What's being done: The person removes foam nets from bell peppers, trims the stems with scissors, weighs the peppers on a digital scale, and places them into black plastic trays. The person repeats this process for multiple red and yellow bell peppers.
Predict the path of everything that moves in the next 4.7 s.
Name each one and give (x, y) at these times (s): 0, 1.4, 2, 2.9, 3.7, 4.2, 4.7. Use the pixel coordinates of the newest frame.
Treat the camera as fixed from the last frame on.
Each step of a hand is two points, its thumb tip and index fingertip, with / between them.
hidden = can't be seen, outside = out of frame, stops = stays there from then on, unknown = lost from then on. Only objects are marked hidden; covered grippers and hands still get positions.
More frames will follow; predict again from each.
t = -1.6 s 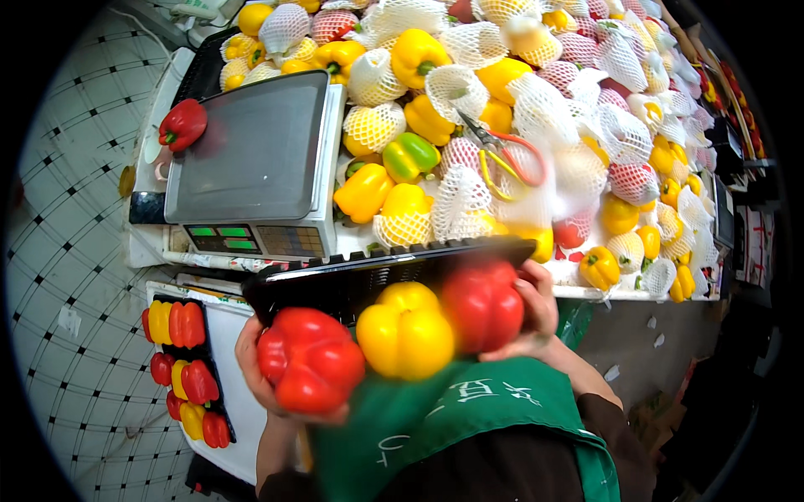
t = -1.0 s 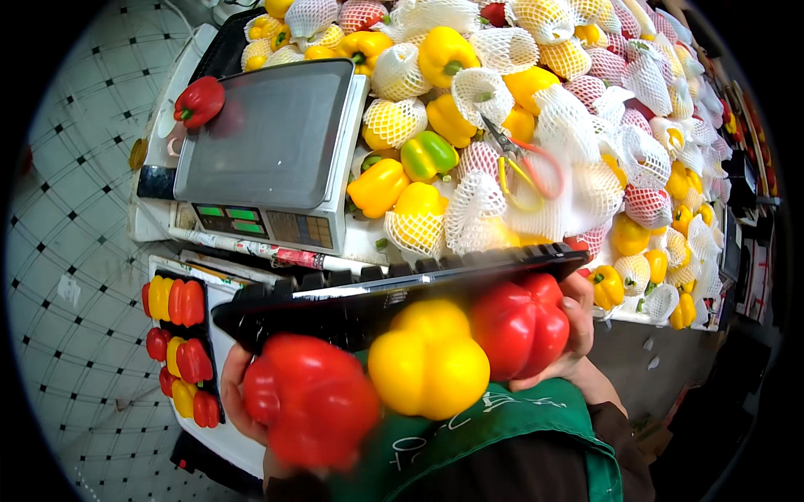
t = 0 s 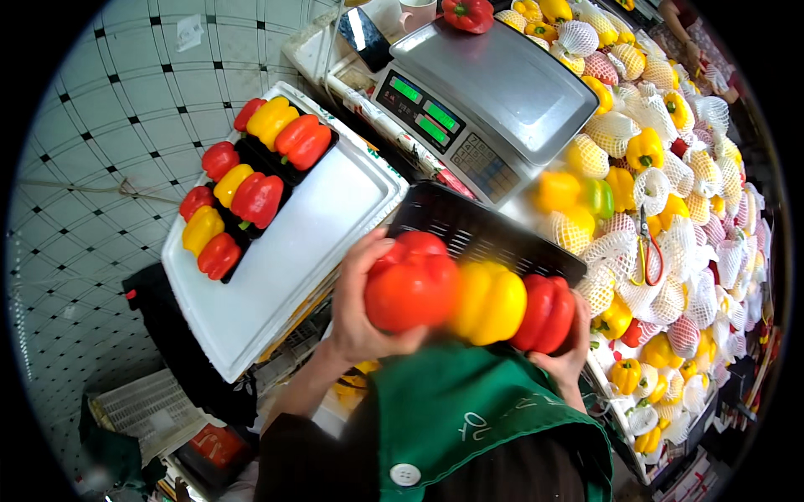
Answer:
black tray with three bell peppers: (480, 289) (212, 306) (190, 272) (186, 277) hidden hidden hidden
red and yellow handled scissors: (646, 245) (646, 245) (646, 245) hidden (642, 244) (662, 305) (663, 318)
bunch of white foam nets: (612, 255) (612, 255) (612, 255) (612, 255) (612, 255) (659, 226) (659, 270)
left hand: (421, 321)/(385, 244) (175, 279)/(176, 274) (160, 256)/(158, 253) (182, 209)/(180, 204) (560, 262)/(614, 266) (653, 234)/(667, 216) (646, 265)/(658, 264)
right hand: (522, 359)/(568, 293) (237, 317)/(253, 306) (216, 300)/(227, 281) (349, 256)/(346, 251) (642, 255)/(651, 255) (647, 307)/(668, 316) (657, 317)/(667, 321)

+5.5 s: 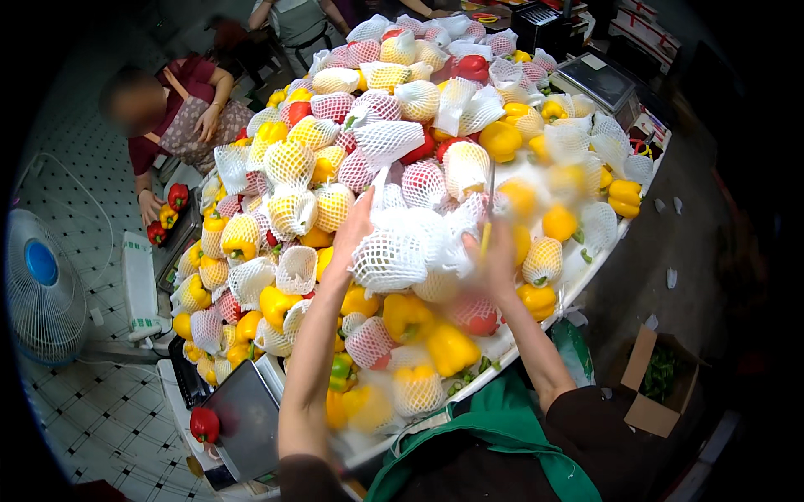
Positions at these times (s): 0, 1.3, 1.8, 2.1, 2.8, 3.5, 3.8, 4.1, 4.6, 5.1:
red and yellow handled scissors: (487, 223) (481, 309) (538, 356) (534, 372) (533, 370) (537, 376) (539, 378) (572, 408) (598, 412) (600, 392)
bunch of white foam nets: (404, 248) (469, 359) (408, 223) (423, 213) (410, 234) (407, 187) (354, 137) (504, 252) (602, 396) (552, 383)
left hand: (387, 230)/(372, 191) (455, 333)/(449, 282) (391, 223)/(392, 197) (386, 189)/(403, 142) (375, 229)/(429, 216) (390, 203)/(414, 177) (354, 146)/(345, 108) (495, 265)/(506, 220) (586, 398)/(609, 392) (564, 386)/(554, 364)
right hand: (462, 236)/(480, 227) (453, 305)/(458, 287) (509, 340)/(514, 336) (513, 362)/(519, 363) (515, 361)/(519, 362) (523, 365)/(525, 363) (522, 363)/(525, 363) (560, 392)/(563, 392) (579, 410)/(602, 410) (584, 391)/(590, 395)

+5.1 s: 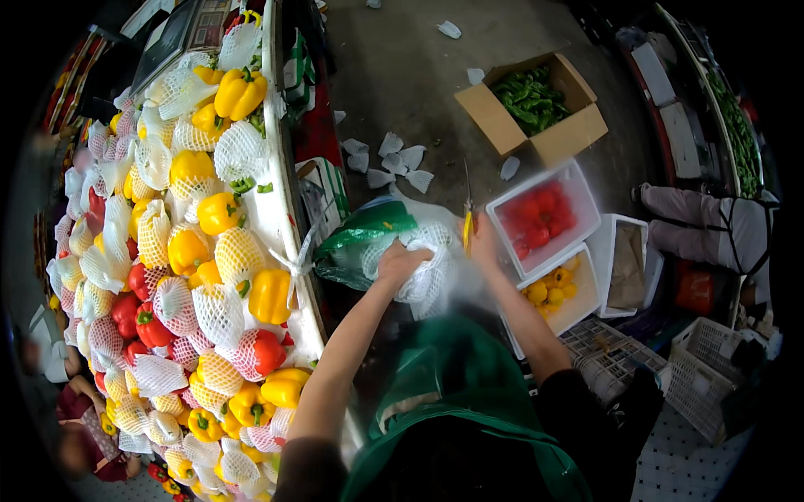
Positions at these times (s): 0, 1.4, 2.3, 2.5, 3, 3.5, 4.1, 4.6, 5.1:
red and yellow handled scissors: (469, 216) (438, 220) (354, 228) (344, 231) (291, 226) (167, 371) (198, 395) (277, 483) (261, 428)
bunch of white foam nets: (421, 264) (369, 326) hidden hidden hidden hidden hidden hidden hidden
large red bell pepper: (146, 280) (146, 280) (154, 265) (157, 263) (122, 302) (203, 399) outside outside outside
white foam net sleeve: hidden (133, 302) (152, 261) (155, 259) (124, 290) (200, 399) (170, 468) stops
left hand: (428, 257)/(404, 247) (341, 282)/(323, 268) (163, 276)/(141, 261) (168, 271)/(141, 259) (120, 311)/(106, 308) (204, 418)/(199, 390) outside outside outside
right hand: (460, 226)/(470, 221) (422, 215)/(428, 214) (339, 234)/(346, 229) (329, 235)/(335, 231) (282, 237)/(277, 225) (177, 393)/(169, 378) (207, 413)/(200, 399) (293, 499)/(277, 481) (270, 444)/(257, 429)

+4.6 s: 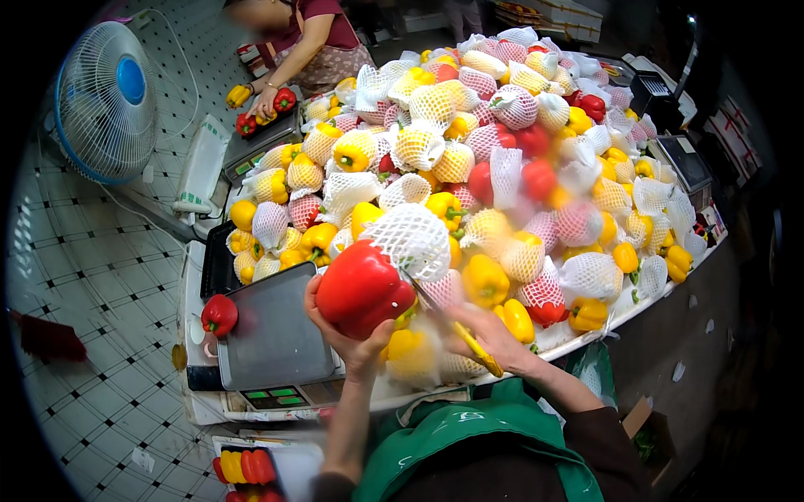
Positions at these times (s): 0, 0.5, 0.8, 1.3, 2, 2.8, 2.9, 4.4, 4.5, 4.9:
red and yellow handled scissors: (455, 326) (499, 306) (567, 268) (514, 240) (475, 276) (496, 294) (495, 293) (347, 292) (354, 291) (377, 300)
large red bell pepper: (364, 290) (351, 298) (391, 281) (427, 317) (414, 308) (444, 344) (440, 344) (315, 326) (320, 326) (336, 326)
left hand: (391, 321)/(314, 279) (425, 350)/(303, 270) (388, 301)/(363, 255) (414, 322)/(404, 286) (376, 300)/(399, 288) (442, 352)/(430, 297) (441, 363)/(432, 296) (233, 281)/(229, 282) (235, 279)/(232, 280) (237, 278)/(235, 278)
right hand: (438, 347)/(441, 321) (480, 313)/(486, 297) (540, 272)/(548, 263) (490, 251)/(495, 246) (481, 296)/(492, 284) (470, 335)/(469, 299) (473, 335)/(470, 298) (324, 320)/(333, 300) (331, 319)/(340, 300) (352, 318)/(361, 302)

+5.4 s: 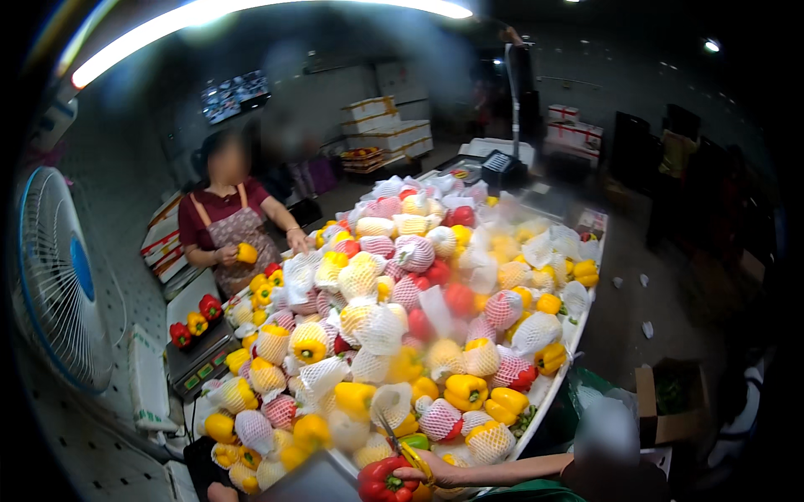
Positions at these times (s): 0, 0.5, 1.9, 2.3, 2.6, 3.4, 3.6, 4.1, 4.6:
red and yellow handled scissors: (404, 452) (416, 445) (359, 487) (362, 495) (364, 470) (488, 407) (476, 414) (471, 415) (463, 420)
large red bell pepper: (387, 482) (401, 481) outside outside outside stops
black plastic tray: (207, 467) (167, 450) outside stops
large yellow bell pepper: (356, 399) (356, 399) (356, 399) (356, 399) (356, 399) (359, 393) (354, 391) (360, 408) (414, 447)
left hand: (227, 486)/(225, 486) (183, 480)/(183, 488) outside outside outside (364, 417)/(359, 387) (354, 411)/(350, 380) (370, 420)/(337, 413) (405, 467)/(390, 449)
right hand: (393, 472)/(390, 460) (409, 465)/(401, 458) (374, 493)/(356, 482) outside/(360, 494) (373, 479)/(360, 467) (474, 413)/(478, 409) (471, 420)/(468, 413) (467, 421)/(467, 416) (472, 420)/(465, 407)

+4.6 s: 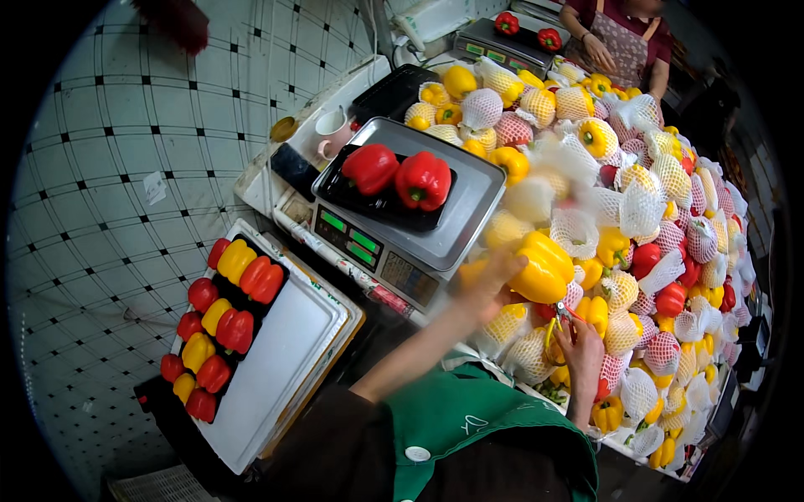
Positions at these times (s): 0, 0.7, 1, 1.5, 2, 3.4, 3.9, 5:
red and yellow handled scissors: (559, 320) (562, 318) (562, 318) (562, 318) (559, 326) (619, 387) (634, 391) (636, 376)
large yellow bell pepper: (540, 266) (485, 248) (452, 231) stops
yellow bell pepper: (576, 369) (576, 369) (576, 369) hidden hidden (567, 369) (620, 374) (581, 336)
left hand: (522, 258)/(529, 242) (487, 281)/(474, 230) (466, 273)/(454, 232) (502, 343)/(507, 334) (501, 354)/(507, 350) (554, 388)/(581, 360) (598, 400)/(628, 357) (574, 322)/(585, 319)
right hand: (561, 331)/(574, 320) (534, 277)/(524, 265) (515, 286)/(512, 277) (574, 328)/(582, 323) (554, 344)/(568, 339) (599, 380)/(604, 379) (611, 394)/(612, 369) (617, 362)/(628, 365)

